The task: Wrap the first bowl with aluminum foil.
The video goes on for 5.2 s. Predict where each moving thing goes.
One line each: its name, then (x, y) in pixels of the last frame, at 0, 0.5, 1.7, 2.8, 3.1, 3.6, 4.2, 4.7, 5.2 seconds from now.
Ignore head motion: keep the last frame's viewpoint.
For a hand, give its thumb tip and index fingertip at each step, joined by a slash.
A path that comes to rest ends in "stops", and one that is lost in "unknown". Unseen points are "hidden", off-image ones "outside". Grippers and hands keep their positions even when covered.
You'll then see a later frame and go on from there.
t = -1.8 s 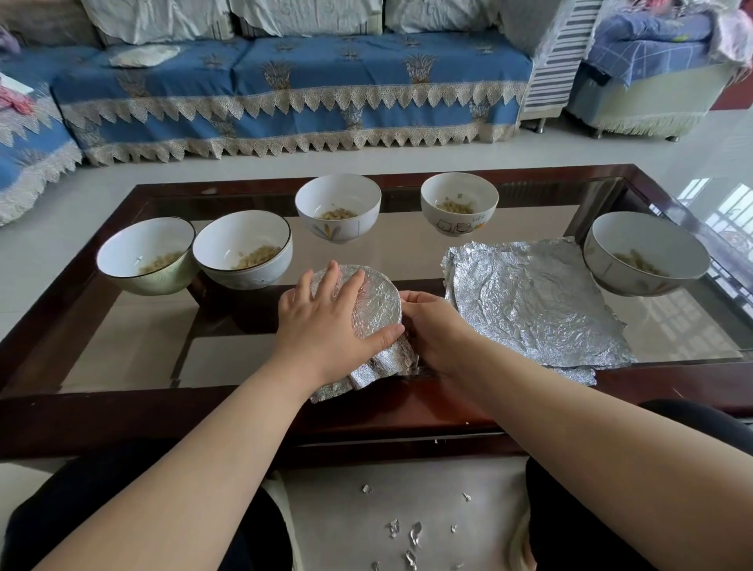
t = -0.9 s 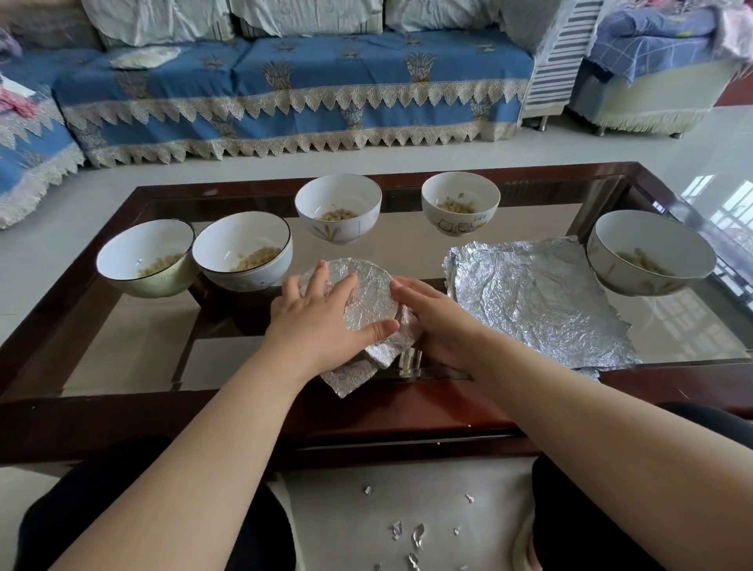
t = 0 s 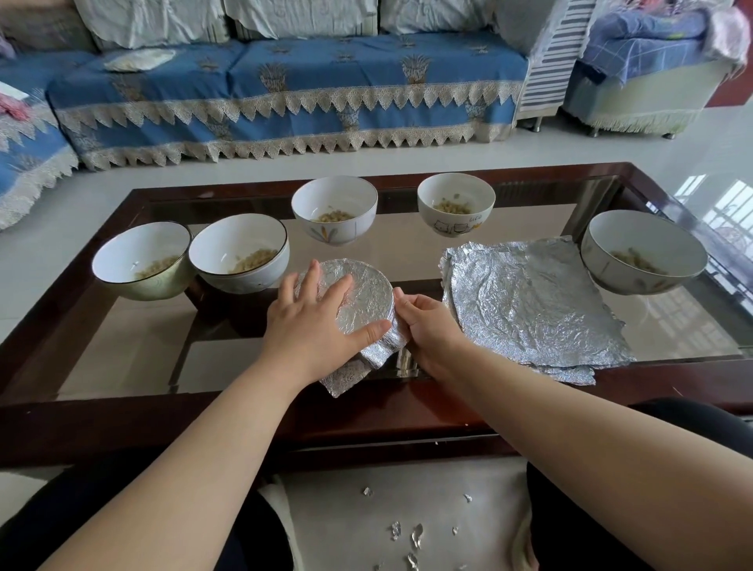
foil-covered bowl: (352, 308) (353, 308) (358, 305) (356, 303) (356, 302) (356, 302) (357, 300) (366, 305) (367, 303)
left hand: (385, 322)/(348, 272) (391, 321)/(348, 271) (396, 310)/(351, 272) (400, 304)/(346, 267) (398, 305)/(346, 267) (398, 304)/(345, 267) (389, 295)/(342, 266) (383, 301)/(331, 252) (399, 325)/(362, 265)
right hand: (392, 289)/(392, 308) (389, 290)/(389, 310) (417, 299)/(402, 294) (397, 297)/(392, 308) (393, 303)/(390, 309) (396, 307)/(389, 312) (401, 281)/(388, 322) (418, 267)/(400, 294) (409, 278)/(404, 298)

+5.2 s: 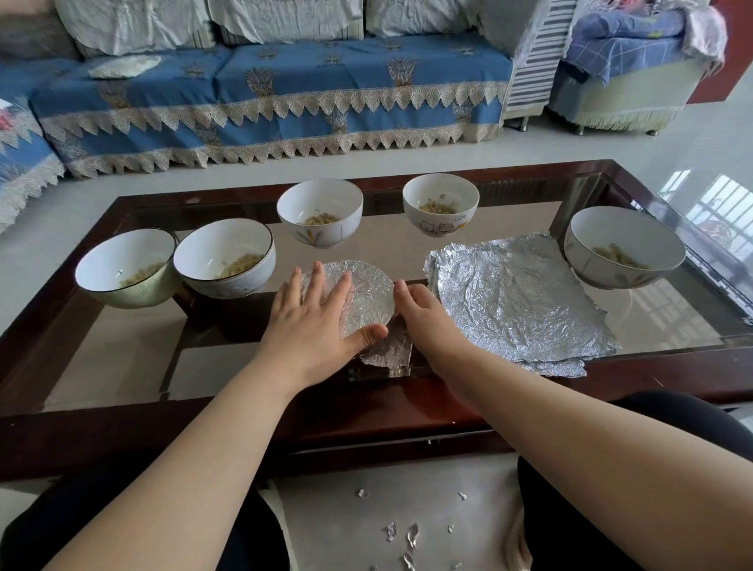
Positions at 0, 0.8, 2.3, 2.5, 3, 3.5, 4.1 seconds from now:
left hand: (383, 325)/(347, 267) (384, 324)/(347, 268) (379, 307)/(326, 266) stops
right hand: (394, 279)/(390, 299) (383, 290)/(383, 304) (380, 293)/(376, 291) (374, 292)/(367, 293) (380, 291)/(359, 282) (378, 294)/(362, 285) (377, 292)/(368, 305)

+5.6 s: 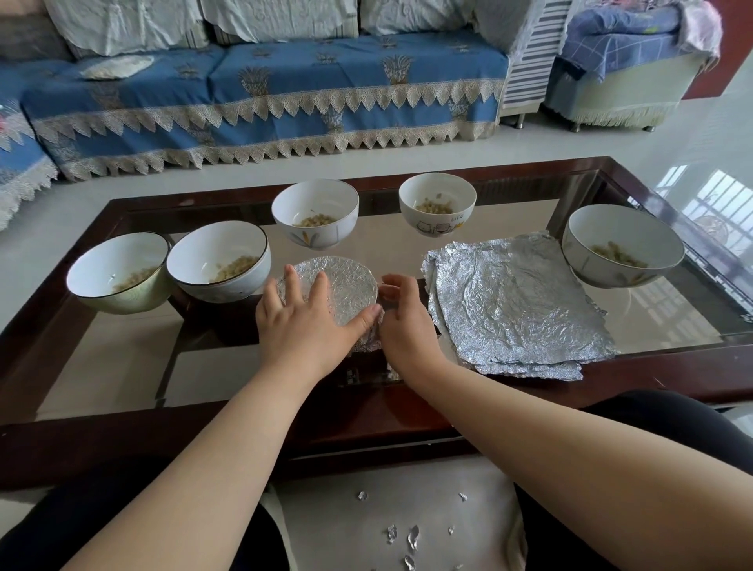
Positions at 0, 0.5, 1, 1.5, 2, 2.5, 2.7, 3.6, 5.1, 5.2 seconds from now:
left hand: (375, 305)/(321, 269) (349, 292)/(319, 284) (340, 292)/(333, 262) (334, 290)/(329, 260) (333, 292)/(327, 260) (340, 294)/(325, 260) (340, 292)/(315, 258) (348, 293)/(320, 268) (338, 287)/(313, 264) (339, 287)/(312, 265)
right hand: (386, 308)/(380, 280) (365, 305)/(367, 291) (380, 318)/(359, 292) (392, 297)/(381, 293) (361, 308)/(365, 288) (371, 297)/(369, 316) (373, 293)/(372, 315) (373, 296)/(368, 300) (366, 314)/(361, 308) (368, 315)/(362, 305)

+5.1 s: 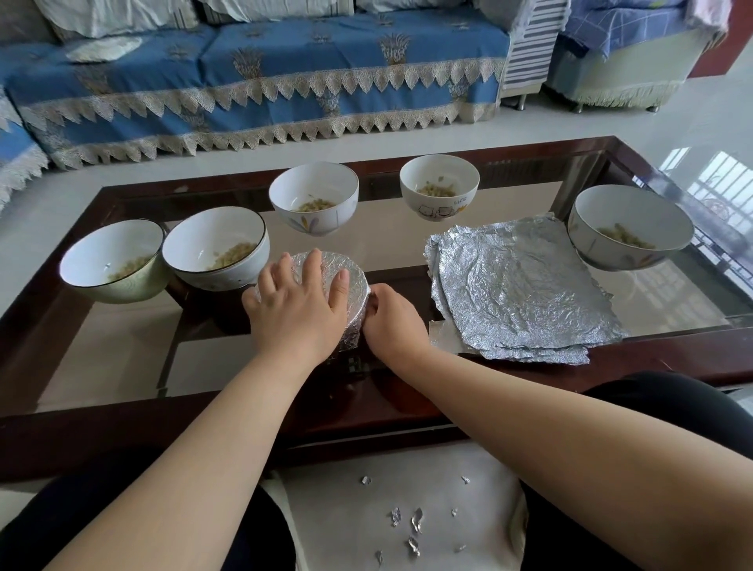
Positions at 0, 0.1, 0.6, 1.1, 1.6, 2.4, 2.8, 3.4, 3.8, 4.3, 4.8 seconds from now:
left hand: (339, 273)/(312, 250) (339, 272)/(311, 250) (338, 270)/(307, 247) (337, 269)/(303, 247) (338, 271)/(305, 248) (340, 271)/(305, 250) (340, 265)/(307, 248) (362, 307)/(303, 247) (368, 314)/(305, 250) (367, 309)/(305, 250) (370, 291)/(307, 246)
right hand: (368, 301)/(362, 295) (370, 301)/(363, 291) (373, 313)/(355, 309) (363, 290)/(363, 324) (351, 286)/(354, 308) (363, 273)/(352, 302) (370, 285)/(362, 294) (375, 274)/(364, 296) (377, 280)/(374, 302) (379, 285)/(377, 289) (396, 263)/(379, 284)

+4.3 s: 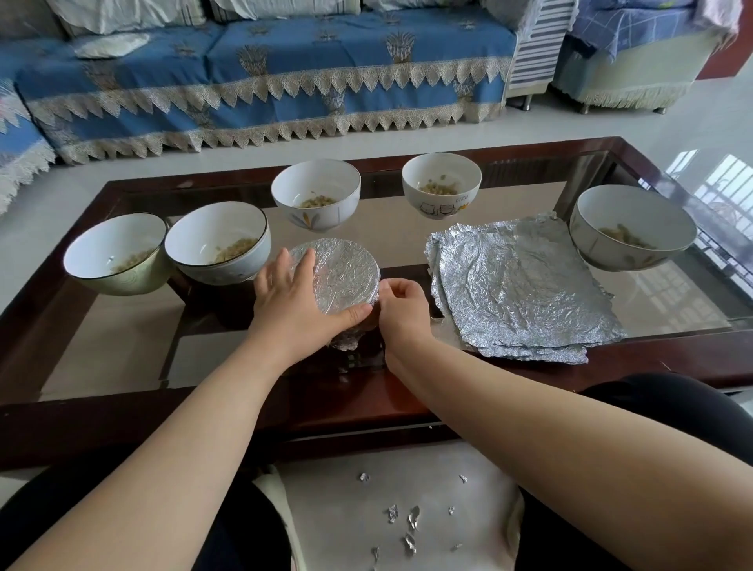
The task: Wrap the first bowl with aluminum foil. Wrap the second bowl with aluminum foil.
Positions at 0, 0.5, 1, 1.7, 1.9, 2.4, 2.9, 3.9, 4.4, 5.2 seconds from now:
foil-covered bowl: (335, 287) (337, 281) (336, 282) (331, 284) (331, 283) (325, 285) (265, 262) (220, 237) stops
white bowl with dark rim: (218, 243) (218, 243) (218, 243) (218, 243) (215, 240) (199, 238) (108, 217) (324, 261) (360, 293) (353, 295)
aluminum foil sheet: (522, 284) (522, 284) (522, 284) (522, 284) (522, 284) (522, 284) (522, 284) (522, 284) (525, 277) (527, 269)
left hand: (367, 304)/(306, 245) (370, 286)/(308, 242) (371, 285)/(303, 242) (257, 258)/(257, 279) (228, 257)/(224, 285) (208, 255)/(207, 260) (126, 241)/(138, 251) (291, 274)/(294, 273) (312, 294)/(320, 295) (280, 239)/(287, 247)
right hand: (379, 281)/(377, 286) (396, 259)/(379, 280) (385, 272)/(380, 296) (375, 255)/(383, 286) (370, 263)/(371, 289) (363, 274)/(359, 295) (291, 260)/(306, 280) (419, 276)/(425, 265) (431, 300)/(464, 273) (472, 274)/(463, 265)

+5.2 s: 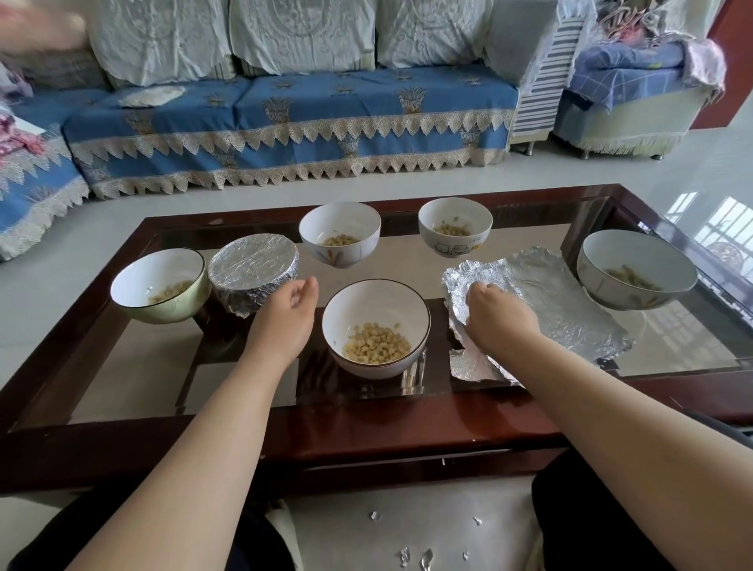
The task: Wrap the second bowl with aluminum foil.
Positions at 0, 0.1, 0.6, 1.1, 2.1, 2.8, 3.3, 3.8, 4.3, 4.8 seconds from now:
aluminum foil sheet: (539, 306) (540, 306) (525, 308) (428, 238) (383, 324) (386, 324) (385, 326) (385, 338) (388, 337) (380, 330)
left hand: (313, 275)/(316, 282) (312, 269)/(317, 277) (337, 266)/(344, 274) (296, 243)/(328, 257) (396, 322)/(389, 281) (392, 321)/(393, 281) (382, 320)/(371, 274) (383, 326)/(373, 278) (389, 319)/(372, 277) (384, 390)/(358, 279)
right hand: (487, 310)/(478, 301) (473, 305)/(476, 290) (473, 316)/(469, 316) (415, 279)/(405, 265) (422, 319)/(435, 325) (390, 307)/(378, 270) (386, 302)/(373, 265) (383, 301)/(376, 266) (387, 371)/(388, 290) (391, 380)/(387, 286)

